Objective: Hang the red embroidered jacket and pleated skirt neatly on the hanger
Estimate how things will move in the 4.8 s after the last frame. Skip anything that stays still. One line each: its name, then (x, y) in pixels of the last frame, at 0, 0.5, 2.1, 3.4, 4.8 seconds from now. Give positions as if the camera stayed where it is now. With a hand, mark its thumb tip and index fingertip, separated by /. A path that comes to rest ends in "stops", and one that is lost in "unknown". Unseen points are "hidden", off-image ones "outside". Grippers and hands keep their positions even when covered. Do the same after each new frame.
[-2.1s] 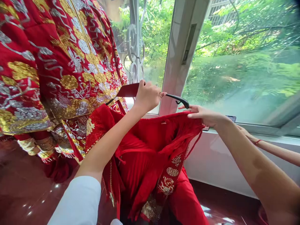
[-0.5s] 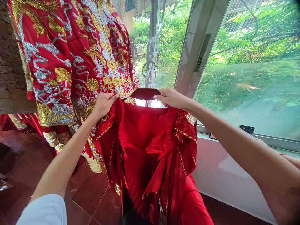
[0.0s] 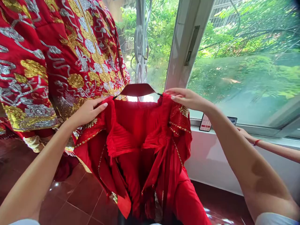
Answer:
left hand: (108, 104)/(111, 102) (102, 109)/(101, 105) unknown
right hand: (168, 97)/(165, 98) (190, 96)/(183, 104) (137, 165)/(138, 171) (136, 146)/(135, 154) (139, 150)/(140, 153)

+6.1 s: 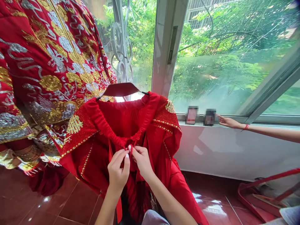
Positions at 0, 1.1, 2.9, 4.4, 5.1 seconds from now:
red pleated garment with gold trim and ties: (129, 147) (129, 146) (132, 148) (129, 153) (129, 151)
left hand: (127, 156)/(130, 151) (122, 151)/(124, 149) (81, 146)/(80, 141) (81, 122)/(76, 126) (118, 126)/(119, 124)
right hand: (129, 146)/(133, 157) (129, 149)/(132, 156) (123, 155)/(123, 164) (159, 118)/(163, 122) (140, 121)/(136, 124)

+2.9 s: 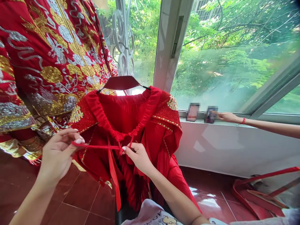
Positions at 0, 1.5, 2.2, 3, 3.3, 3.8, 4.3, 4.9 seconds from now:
left hand: (82, 137)/(81, 133) (81, 114)/(77, 118) (118, 119)/(119, 117) (107, 108)/(102, 109) (107, 118)/(103, 119) (106, 100)/(106, 100) (121, 108)/(122, 110) (114, 113)/(114, 116)
right hand: (122, 147)/(122, 156) (159, 112)/(162, 116) (139, 115)/(136, 118) (147, 106)/(145, 103) (143, 112)/(139, 108) (127, 110)/(132, 101) (126, 109)/(116, 94) (134, 108)/(124, 96)

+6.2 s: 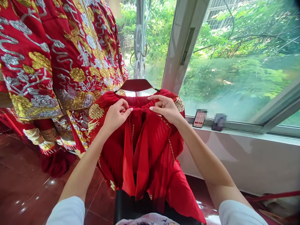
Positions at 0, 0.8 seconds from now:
left hand: (132, 109)/(127, 110) (111, 97)/(111, 95)
right hand: (149, 108)/(147, 101) (173, 100)/(170, 93)

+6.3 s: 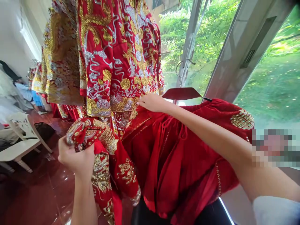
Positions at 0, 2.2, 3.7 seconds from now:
red jacket with gold embroidery: (108, 166) (147, 153) (152, 142)
dark red clothes hanger: (181, 94) (173, 94) (181, 91)
left hand: (92, 135)/(78, 132) (165, 101)/(161, 102) (170, 100)/(168, 98)
right hand: (138, 102)/(143, 106) (151, 86)/(147, 90) (180, 101)/(177, 106)

